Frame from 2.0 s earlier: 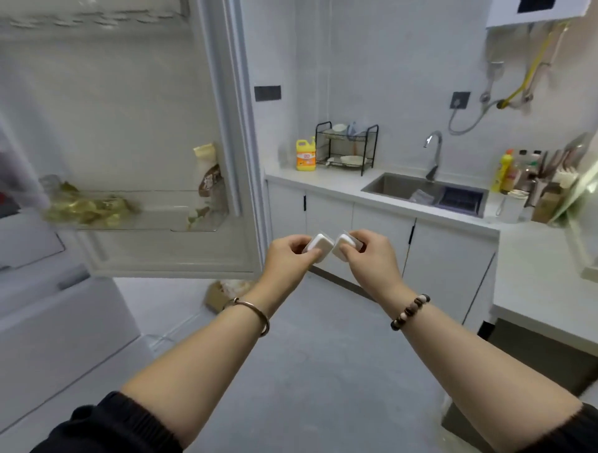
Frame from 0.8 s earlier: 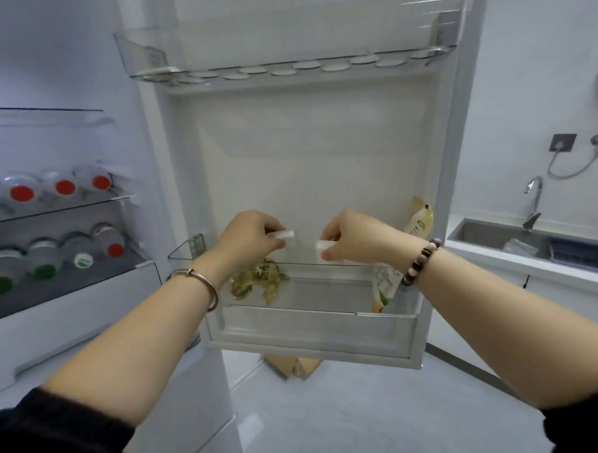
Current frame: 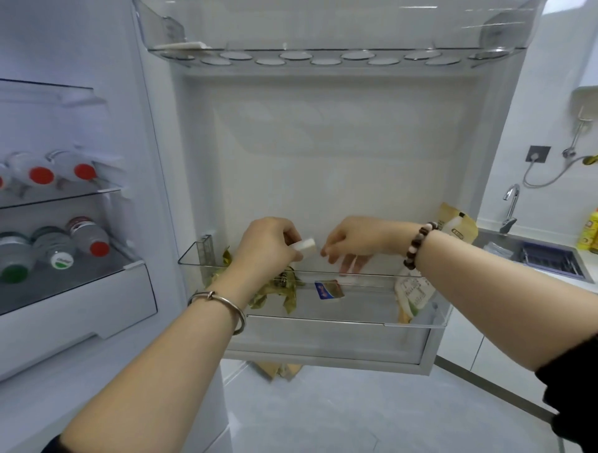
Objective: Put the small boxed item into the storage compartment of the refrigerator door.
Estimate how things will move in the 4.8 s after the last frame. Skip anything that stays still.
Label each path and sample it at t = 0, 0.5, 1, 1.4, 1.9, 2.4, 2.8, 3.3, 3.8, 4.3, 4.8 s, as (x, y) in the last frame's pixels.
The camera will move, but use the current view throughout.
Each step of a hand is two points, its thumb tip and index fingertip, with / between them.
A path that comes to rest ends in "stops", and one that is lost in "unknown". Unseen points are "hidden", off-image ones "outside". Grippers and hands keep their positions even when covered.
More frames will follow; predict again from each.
small butter pack with blue and gold lid: (303, 246) (320, 249) (355, 287) (346, 286) stops
left hand: (301, 255)/(300, 245) (307, 256)/(307, 248) (334, 275)/(311, 281) (331, 277)/(296, 281) (370, 266)/(348, 267) outside unknown
right hand: (324, 252)/(324, 257) (326, 248)/(322, 246) (350, 277)/(359, 269) (344, 289)/(358, 277) (373, 222)/(371, 215) outside unknown

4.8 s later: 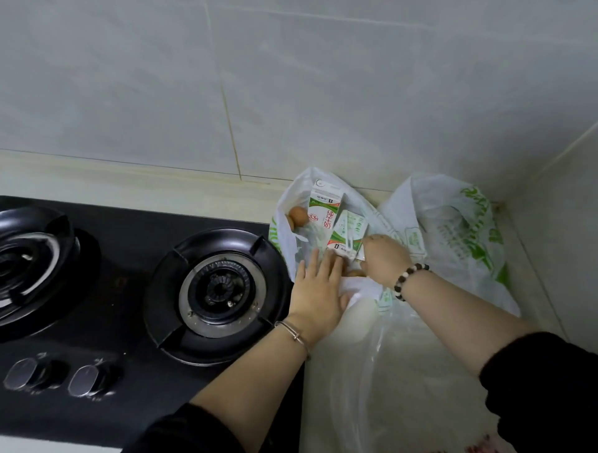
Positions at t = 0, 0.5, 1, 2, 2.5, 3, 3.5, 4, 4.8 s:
small butter pack with blue and gold lid: hidden hidden (373, 246) (245, 360) hidden hidden hidden hidden hidden
small butter pack with blue and gold lid: (362, 260) (359, 260) (357, 259) (193, 403) hidden hidden hidden hidden hidden
left hand: (350, 288)/(340, 254) (340, 289)/(326, 257) (338, 270)/(330, 237) (202, 398)/(192, 396) unknown
right hand: (365, 256)/(365, 247) (373, 257)/(369, 255) (362, 263)/(358, 256) (238, 355)/(236, 360) unknown

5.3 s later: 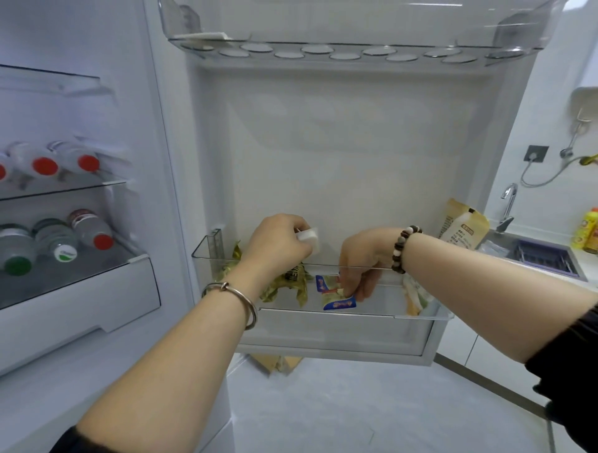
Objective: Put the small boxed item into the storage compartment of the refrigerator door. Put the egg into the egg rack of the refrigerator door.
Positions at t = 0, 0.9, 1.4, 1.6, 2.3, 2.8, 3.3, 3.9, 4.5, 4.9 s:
small butter pack with blue and gold lid: (309, 239) (359, 257) (363, 300) stops
left hand: (304, 244)/(314, 239) (316, 243)/(316, 238) (314, 236)/(314, 239) (318, 226)/(317, 216) outside unknown
right hand: (350, 293)/(350, 290) (368, 260)/(369, 253) (347, 252)/(355, 258) (364, 226)/(365, 216) outside unknown

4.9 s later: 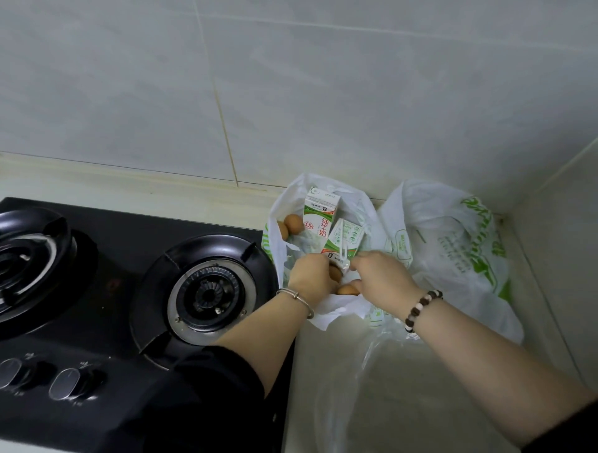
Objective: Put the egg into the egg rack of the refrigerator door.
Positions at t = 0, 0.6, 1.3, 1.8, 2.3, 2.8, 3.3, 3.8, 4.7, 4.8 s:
brown egg: (334, 273) (305, 263) (198, 279) hidden hidden hidden hidden hidden hidden hidden
brown egg: (349, 289) (339, 302) (251, 281) hidden hidden hidden hidden hidden hidden hidden
left hand: (336, 277)/(332, 277) (309, 263)/(298, 255) (215, 289)/(197, 270) unknown
right hand: (350, 277)/(354, 266) (343, 297)/(343, 291) (231, 267)/(235, 267) unknown

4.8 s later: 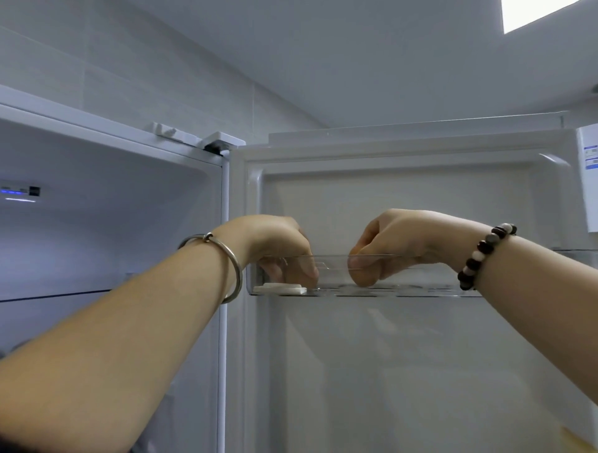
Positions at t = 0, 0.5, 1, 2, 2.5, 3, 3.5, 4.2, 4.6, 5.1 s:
brown egg: (364, 267) (351, 278) (353, 278) (352, 276) (353, 277) (353, 277) hidden hidden hidden hidden
left hand: (315, 275)/(311, 272) (309, 264)/(310, 268) (306, 258)/(312, 260) (316, 247)/(322, 245) (342, 214)/(332, 161) (597, 256)/(558, 173) unknown
right hand: (349, 267)/(356, 266) (335, 278)/(336, 277) (335, 266)/(342, 266) (336, 254)/(345, 260) (381, 204)/(394, 175) outside unknown

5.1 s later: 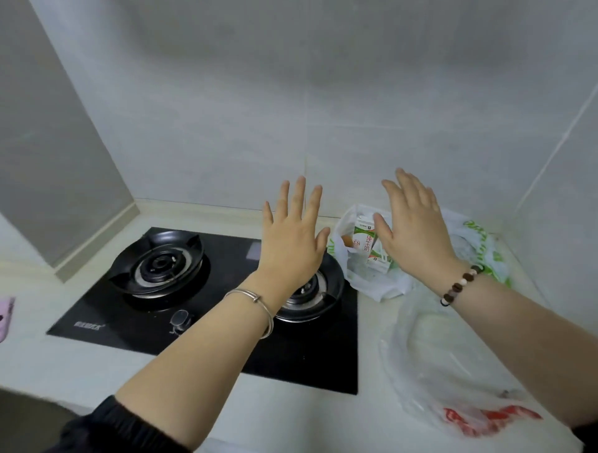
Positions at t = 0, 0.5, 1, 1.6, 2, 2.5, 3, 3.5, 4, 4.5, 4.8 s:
brown egg: (348, 241) (348, 241) (348, 235) (349, 228) (327, 224) (323, 225) (288, 234) outside hidden hidden hidden
brown egg: hidden hidden hidden hidden hidden hidden (310, 233) (49, 364) hidden hidden hidden
left hand: (326, 224)/(315, 181) (353, 250)/(357, 221) (347, 241)/(348, 234) (351, 233)/(346, 225) (333, 229)/(326, 214) (330, 229)/(321, 214) (296, 240)/(286, 221) (8, 430)/outside unknown
right hand: (378, 214)/(388, 185) (384, 237)/(385, 215) (370, 251)/(366, 233) (370, 259)/(364, 242) (346, 241)/(340, 237) (359, 238)/(352, 237) (309, 237)/(304, 225) (27, 387)/(34, 371) unknown

